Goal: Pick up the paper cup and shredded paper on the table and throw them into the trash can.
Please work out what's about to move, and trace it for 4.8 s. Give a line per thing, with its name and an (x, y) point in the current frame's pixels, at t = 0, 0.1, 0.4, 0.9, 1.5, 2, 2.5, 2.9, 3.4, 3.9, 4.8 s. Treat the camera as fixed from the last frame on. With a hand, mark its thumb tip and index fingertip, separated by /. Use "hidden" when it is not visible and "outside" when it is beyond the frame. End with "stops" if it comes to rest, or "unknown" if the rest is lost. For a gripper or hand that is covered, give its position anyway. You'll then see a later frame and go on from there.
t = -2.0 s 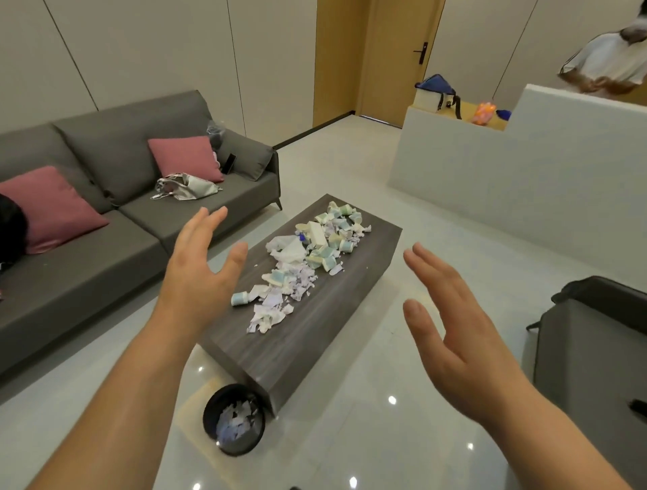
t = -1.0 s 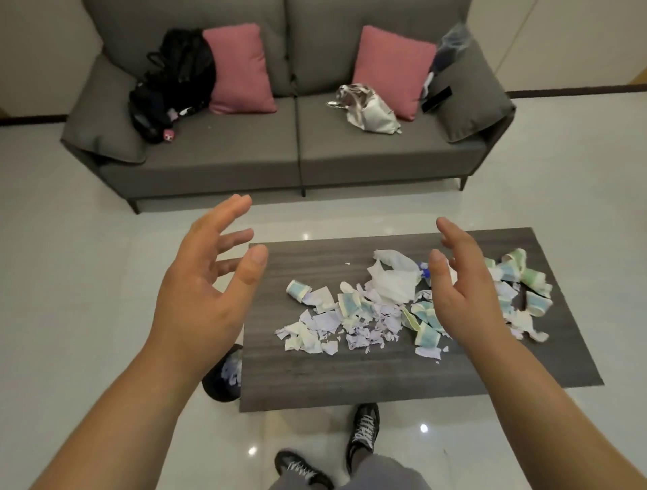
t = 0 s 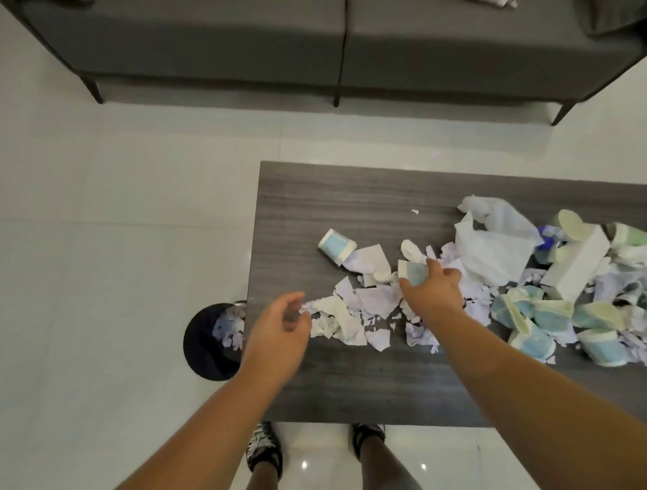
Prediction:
flattened blue paper cup: (413, 273) (414, 275) (427, 281) (340, 349) (204, 333) (175, 335) hidden hidden hidden hidden hidden
blue and white paper cup: (337, 247) (337, 247) (337, 247) (337, 247) (336, 246) (265, 360) (210, 330) (233, 324) stops
bunch of white and lilac paper scraps: (342, 313) (342, 313) (342, 313) (342, 313) (342, 313) (342, 313) (344, 317) (360, 319) (320, 345) (318, 359) (214, 344)
left hand: (306, 309)/(304, 291) (316, 321)/(315, 303) (342, 345)/(345, 331) (344, 339)/(347, 330) (210, 343)/(201, 341) (263, 356)/(263, 346) (203, 346)/(196, 354) (276, 369)/(278, 361) (308, 330)/(342, 337) (307, 337)/(331, 346) (202, 334)/(195, 338)
right hand: (403, 279)/(427, 261) (411, 281)/(423, 263) (425, 284)/(433, 268) (357, 347)/(349, 323) (329, 260)/(342, 239) (249, 384)/(258, 338) (307, 330)/(334, 290) (354, 335)/(346, 321) (314, 336)/(313, 354) (311, 353)/(303, 353) (314, 349)/(323, 318)

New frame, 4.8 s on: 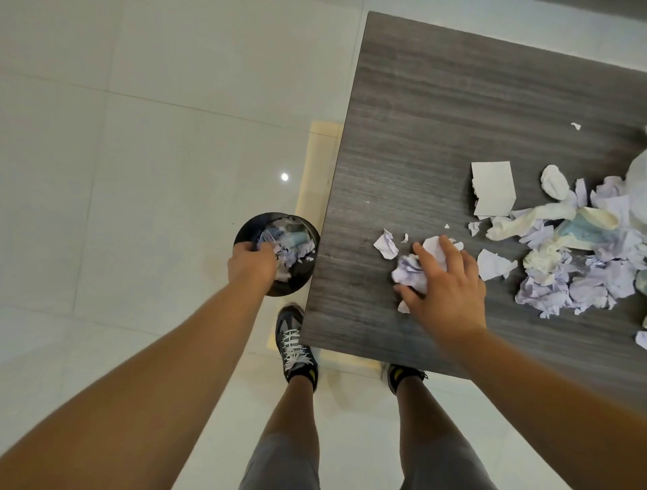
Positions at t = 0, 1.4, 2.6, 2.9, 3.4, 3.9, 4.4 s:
bunch of lilac paper scraps: (423, 267) (290, 266) (273, 265) stops
torn blue paper cup: (585, 227) (585, 227) (571, 229) (550, 217) (583, 222) (399, 271) (372, 270)
left hand: (264, 243)/(253, 246) (268, 237)/(276, 254) (428, 273)/(427, 251) (414, 278)/(415, 261) (413, 265)/(422, 259) (377, 257)/(398, 263) (366, 246)/(368, 257)
right hand: (402, 285)/(418, 250) (435, 290)/(452, 264) (556, 228)/(594, 206) (525, 220)/(559, 205) (567, 227)/(580, 204) (388, 271)/(387, 262) (384, 253)/(353, 263)

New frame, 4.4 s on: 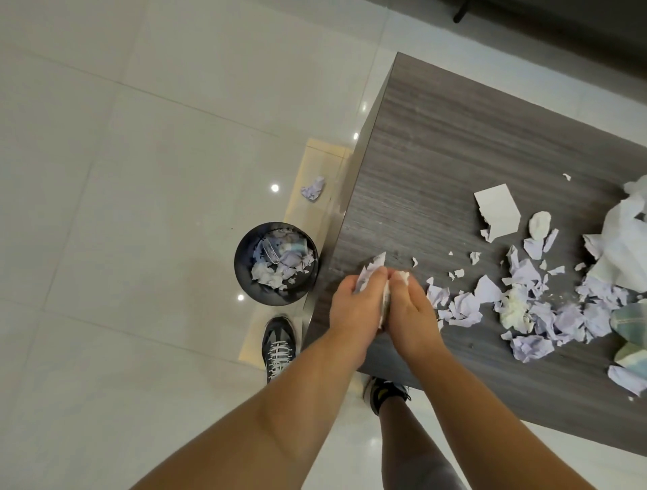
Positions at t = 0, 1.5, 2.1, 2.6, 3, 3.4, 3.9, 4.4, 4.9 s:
small lilac paper wad: (313, 189) (313, 189) (314, 183) (315, 179) (270, 252) hidden hidden hidden hidden
square piece of white card: (497, 210) (497, 210) (497, 210) (497, 210) (497, 210) (503, 210) (505, 225) (437, 308) (285, 280)
handful of lilac and cream paper scraps: (532, 314) (532, 314) (532, 314) (532, 314) (532, 314) (532, 314) (532, 314) (532, 314) (521, 301)
left hand: (383, 265)/(381, 276) (394, 259)/(398, 257) unknown
right hand: (400, 273)/(369, 280) (422, 242)/(431, 243) (388, 227)/(429, 217) (386, 226)/(428, 220) (386, 228)/(430, 218) (455, 197)/(464, 193) (537, 247)/(523, 229) (511, 317)/(486, 313) (497, 294)/(543, 283)

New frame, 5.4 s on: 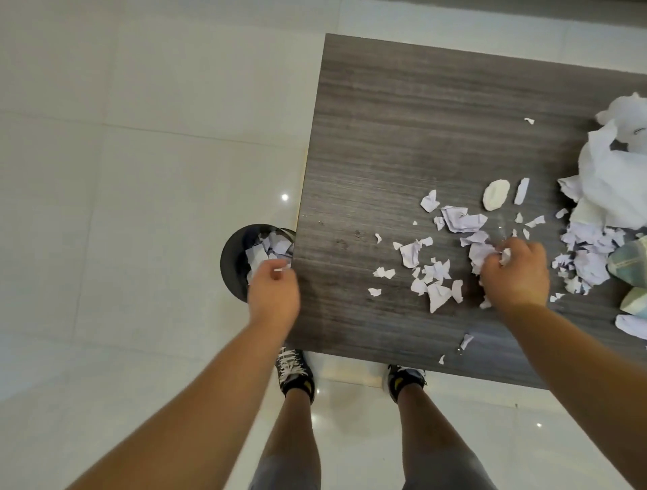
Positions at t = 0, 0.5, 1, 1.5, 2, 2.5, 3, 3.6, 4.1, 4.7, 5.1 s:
handful of lilac and cream paper scraps: (495, 260) (398, 240) (244, 258) (248, 258) (279, 251) hidden hidden hidden hidden hidden hidden
squashed blue paper cup: outside outside outside outside outside outside outside outside (582, 302) (579, 293) (548, 288)
blue and white paper cup: outside outside outside outside outside outside outside outside outside outside (596, 308)
left hand: (284, 272)/(288, 262) (323, 283)/(334, 282) (178, 289)/(190, 282) (196, 295)/(207, 288) (315, 276)/(322, 281) (495, 275)/(504, 273) (557, 301)/(575, 299) (555, 288)/(572, 288) (622, 319)/(601, 284) outside/(614, 291) (606, 290)/(571, 287)
right hand: (497, 258)/(497, 253) (397, 236)/(393, 233) (245, 257)/(248, 248) (251, 255)/(259, 253) (384, 279)/(389, 295) outside (626, 276)/(642, 261) outside outside outside/(634, 277) outside

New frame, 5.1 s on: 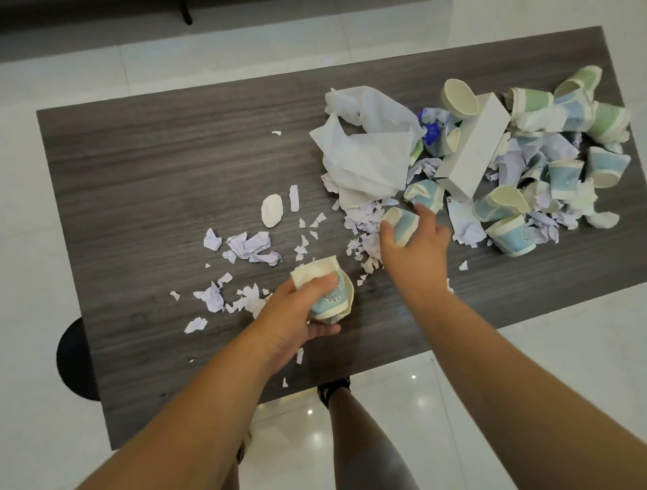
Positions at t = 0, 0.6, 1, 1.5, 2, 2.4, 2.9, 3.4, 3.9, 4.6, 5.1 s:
squashed blue paper cup: (321, 287) (211, 311) (1, 389) (51, 379) hidden hidden hidden hidden hidden hidden hidden
blue and white paper cup: (339, 299) (223, 322) (16, 392) (45, 367) hidden hidden hidden hidden hidden hidden hidden
creased blue paper cup: (400, 225) (353, 255) (164, 325) outside (2, 382) hidden hidden hidden hidden hidden hidden
pair of blue paper cups: (506, 220) (506, 220) (506, 220) (506, 220) (506, 220) (506, 220) (506, 220) (501, 211) (402, 251) (303, 278) (273, 284)
left hand: (335, 282)/(337, 278) (215, 304)/(211, 289) (8, 380)/(4, 378) (46, 385)/(46, 381) outside (207, 391)/(214, 405) (304, 306)/(316, 303) (320, 304)/(337, 302) (390, 256)/(369, 233) (301, 254)/(319, 265) (263, 265)/(275, 261)
right hand: (384, 222)/(410, 206) (326, 266)/(355, 235) (136, 334)/(165, 309) outside (13, 382)/(15, 370) (403, 322)/(400, 327) (443, 229)/(443, 215) (482, 218)/(499, 205) (403, 254)/(403, 250) (317, 250)/(302, 244) (423, 212)/(426, 191)

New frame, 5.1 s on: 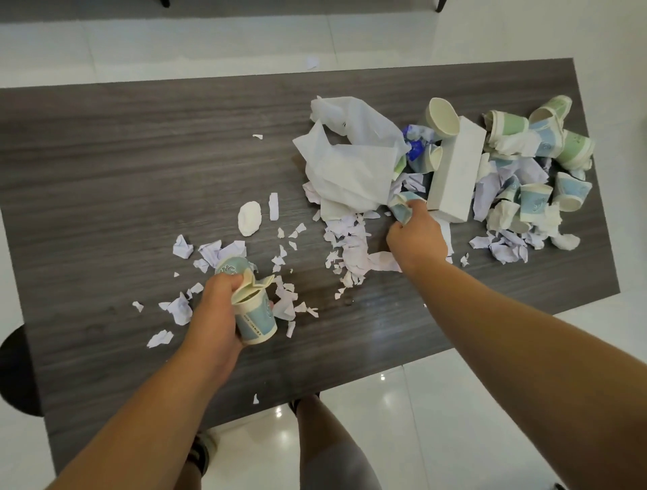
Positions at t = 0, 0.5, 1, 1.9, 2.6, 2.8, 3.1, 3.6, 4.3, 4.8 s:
pair of blue paper cups: (249, 300) (156, 315) outside outside (5, 389) hidden hidden hidden hidden hidden
crushed blue paper cup: (404, 207) (261, 288) (18, 415) (30, 362) hidden hidden hidden hidden hidden hidden
large white tissue sheet: (350, 155) (350, 155) (350, 155) (350, 155) (350, 155) (350, 155) (345, 162) (372, 147) (133, 351) (7, 411)
left hand: (238, 278)/(252, 273) (149, 292)/(174, 282) outside outside/(12, 421) (143, 358)/(153, 368) (205, 329)/(215, 337) (259, 303)/(267, 310) (283, 277)/(289, 277) (134, 340)/(153, 326) outside
right hand: (404, 228)/(407, 207) (274, 315)/(251, 279) outside/(2, 437) (1, 445)/(2, 462) (247, 294)/(255, 309) (318, 181)/(331, 159) (325, 203)/(357, 142) (364, 166)/(359, 151) (105, 381)/(102, 337) (88, 349)/(151, 305)

